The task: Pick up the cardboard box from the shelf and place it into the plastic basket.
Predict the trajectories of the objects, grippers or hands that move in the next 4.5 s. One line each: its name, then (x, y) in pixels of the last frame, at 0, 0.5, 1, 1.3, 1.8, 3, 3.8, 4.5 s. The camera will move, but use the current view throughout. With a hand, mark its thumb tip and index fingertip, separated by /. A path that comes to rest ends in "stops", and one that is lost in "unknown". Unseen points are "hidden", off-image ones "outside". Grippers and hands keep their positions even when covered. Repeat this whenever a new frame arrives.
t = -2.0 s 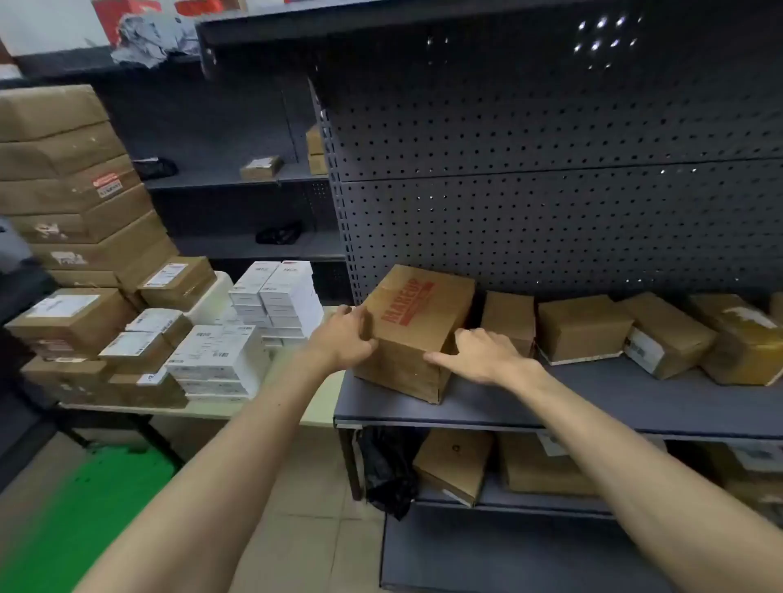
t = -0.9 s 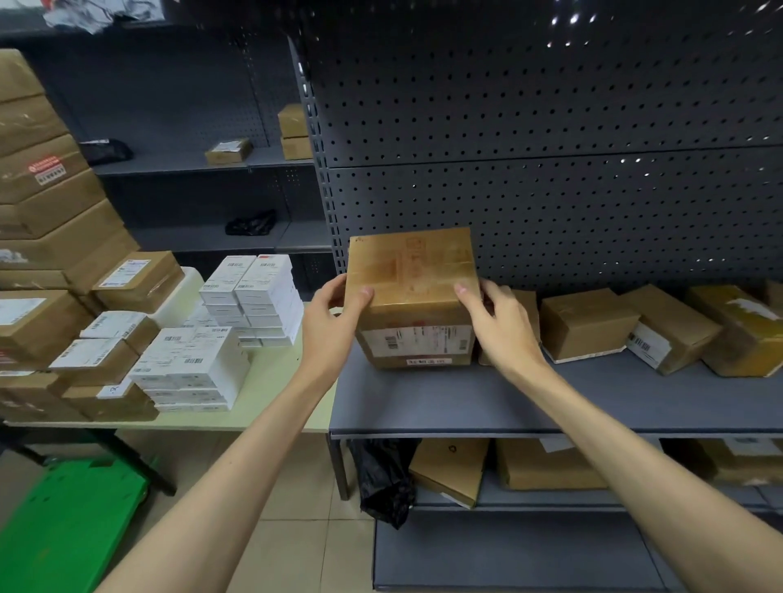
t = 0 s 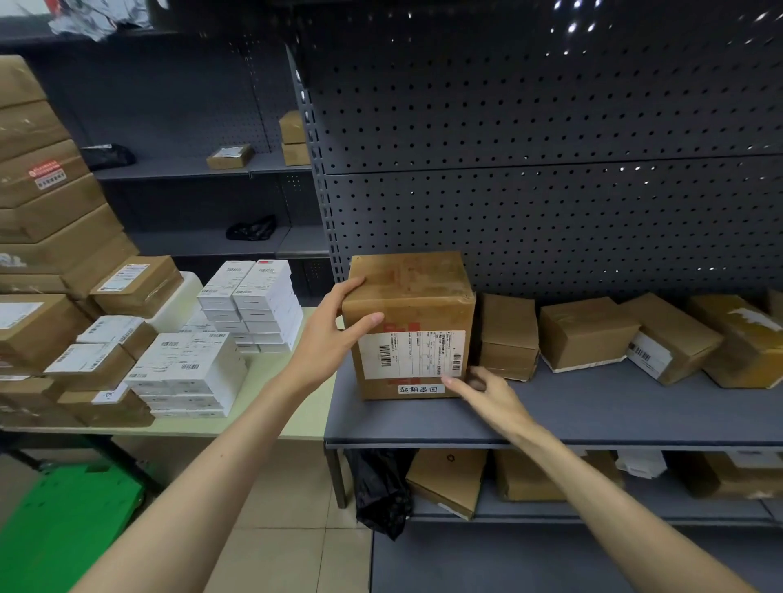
large cardboard box with red print: (412, 325) (397, 331) (389, 331) (380, 365) (398, 369) (450, 206) outside hidden
left hand: (379, 314)/(367, 278) (360, 267)/(348, 264) (339, 271)/(324, 288) (323, 327)/(316, 341) (343, 352)/(350, 365) (380, 218)/(378, 183) outside unknown
right hand: (442, 378)/(458, 368) (446, 370)/(448, 348) (437, 369)/(444, 346) (435, 353)/(458, 329) (444, 339)/(457, 352) (527, 218)/(542, 188) unknown

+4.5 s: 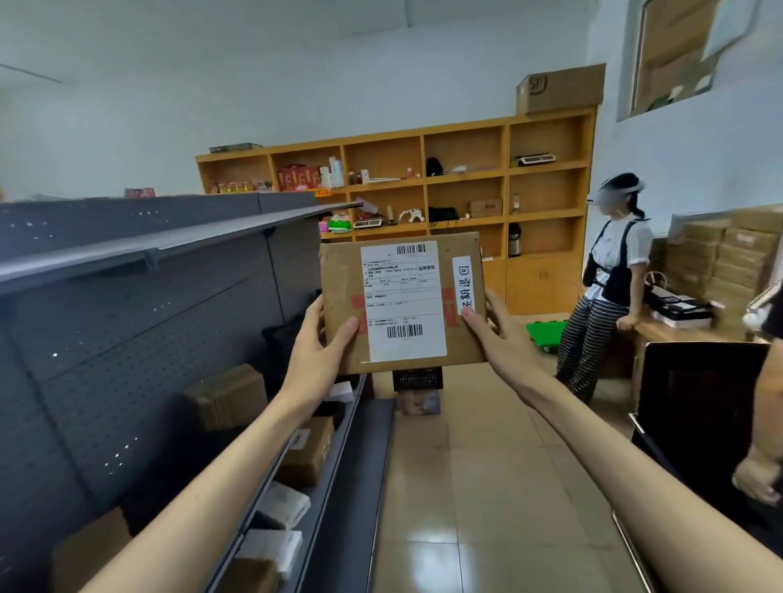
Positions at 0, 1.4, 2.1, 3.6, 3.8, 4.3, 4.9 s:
large cardboard box with red print: (404, 302) (405, 214) (407, 216) (412, 297) (411, 312) (410, 327) (405, 295)
left hand: (355, 316)/(335, 289) (391, 227)/(385, 219) (397, 229)/(392, 225) (402, 303)/(399, 304) (402, 315)/(396, 317) (402, 327)/(395, 330) (389, 267)/(386, 270)
right hand: (467, 308)/(471, 282) (431, 226)/(434, 217) (426, 228)/(429, 222) (422, 300)/(425, 303) (421, 312)/(424, 315) (421, 326)/(425, 328) (399, 264)/(402, 267)

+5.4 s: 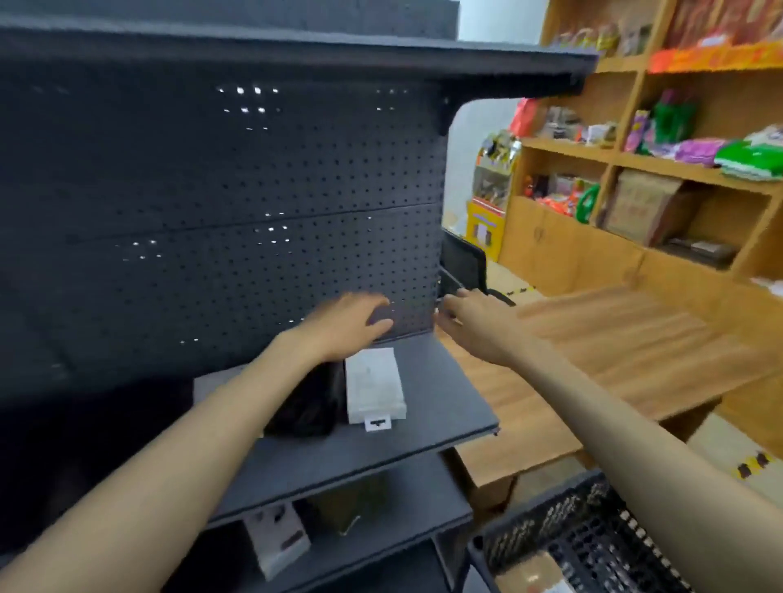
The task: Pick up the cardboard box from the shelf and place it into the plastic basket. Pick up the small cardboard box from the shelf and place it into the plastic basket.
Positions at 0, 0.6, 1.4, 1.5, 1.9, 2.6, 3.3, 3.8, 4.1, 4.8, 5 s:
left hand: (391, 319)/(387, 301) outside unknown
right hand: (438, 309)/(448, 314) outside unknown

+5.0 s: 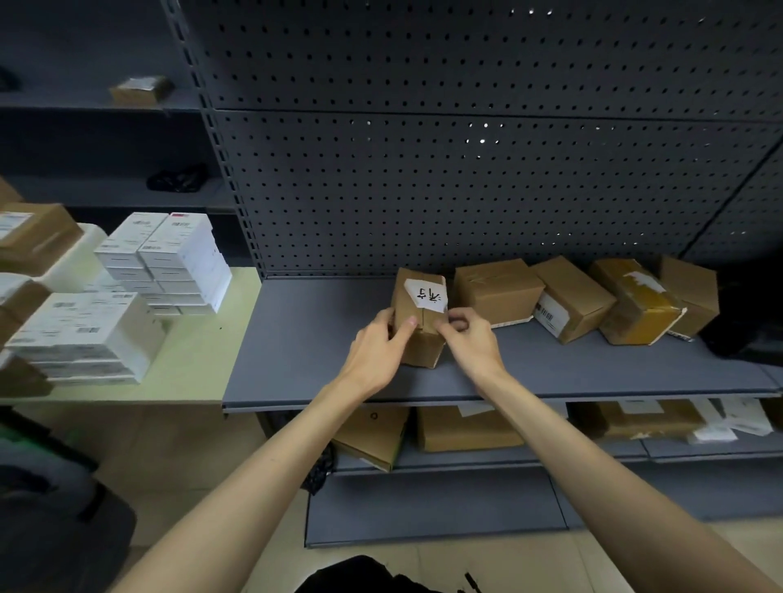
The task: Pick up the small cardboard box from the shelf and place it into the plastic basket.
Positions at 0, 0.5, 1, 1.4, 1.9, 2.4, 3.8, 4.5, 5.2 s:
small cardboard box with handwritten side sticker: (420, 317) (401, 312) (415, 329) (415, 331) (409, 337) (410, 336) (422, 206) (386, 316) (383, 316)
left hand: (413, 316)/(399, 307) (371, 315)/(373, 299) (394, 334)/(394, 343) (391, 336)/(380, 318) (384, 315)/(375, 304) (383, 319)/(360, 296) (392, 240)/(387, 198) (369, 306)/(366, 294) (472, 290)/(463, 264)
right hand: (438, 320)/(445, 313) (435, 314)/(427, 320) (440, 330)/(443, 323) (440, 336)/(442, 330) (446, 332)/(462, 330) (454, 326)/(466, 339) (454, 231)/(460, 196) (410, 304)/(414, 297) (522, 297)/(534, 301)

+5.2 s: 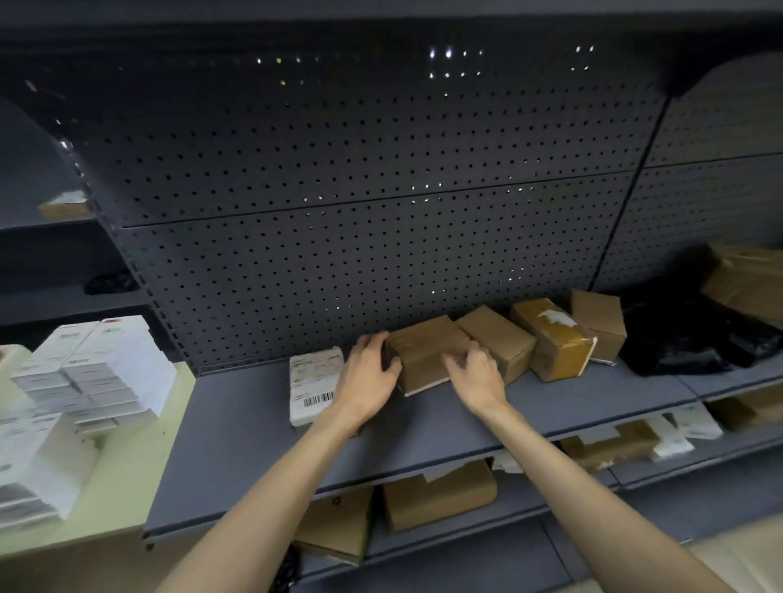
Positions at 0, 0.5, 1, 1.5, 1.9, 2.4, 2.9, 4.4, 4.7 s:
small cardboard box with handwriting below barcode: (428, 353) (438, 352) (464, 389) (480, 403) (491, 393) (474, 376) (463, 380) (528, 263) (684, 249)
left hand: (396, 357)/(386, 332) (410, 378)/(402, 363) (407, 383)/(390, 379) (424, 415)/(401, 399) (426, 397)/(401, 371) (419, 386)/(402, 379) (425, 382)/(405, 372) (455, 285)/(439, 244) (589, 273)/(576, 226)
right hand: (446, 354)/(461, 355) (449, 356)/(462, 341) (469, 366)/(469, 352) (474, 404)/(469, 400) (476, 385)/(472, 365) (448, 394)/(451, 369) (446, 394)/(446, 373) (505, 280)/(492, 266) (677, 289)/(667, 293)

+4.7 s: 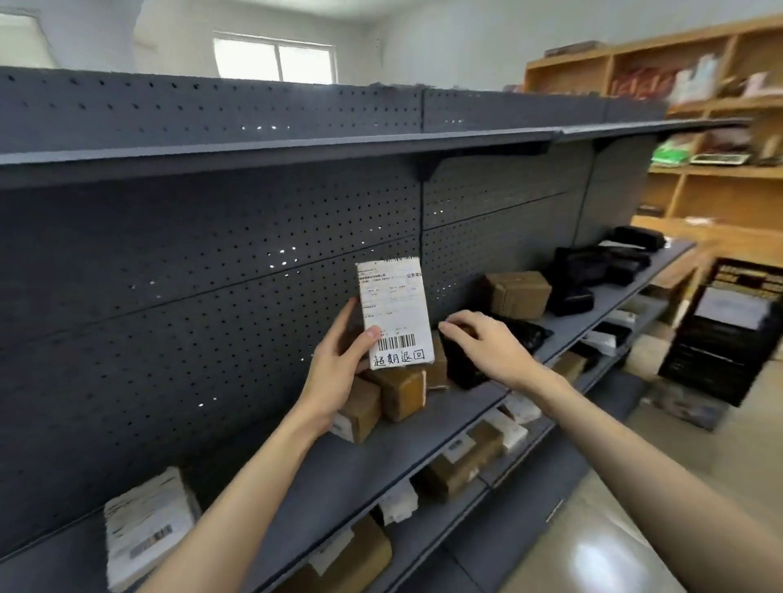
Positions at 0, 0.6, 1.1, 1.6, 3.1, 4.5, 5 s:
small cardboard box with handwriting below barcode: (395, 313) (704, 281) outside outside (782, 207) (716, 296) (721, 283)
left hand: (377, 330)/(360, 294) (667, 295)/(656, 253) outside/(781, 221) (760, 222)/(754, 201) (769, 213)/(763, 205) (705, 297)/(702, 298) (720, 277)/(714, 278)
right hand: (440, 325)/(441, 327) (777, 340)/outside outside outside outside (722, 298)/(719, 301) (733, 278)/(735, 282)

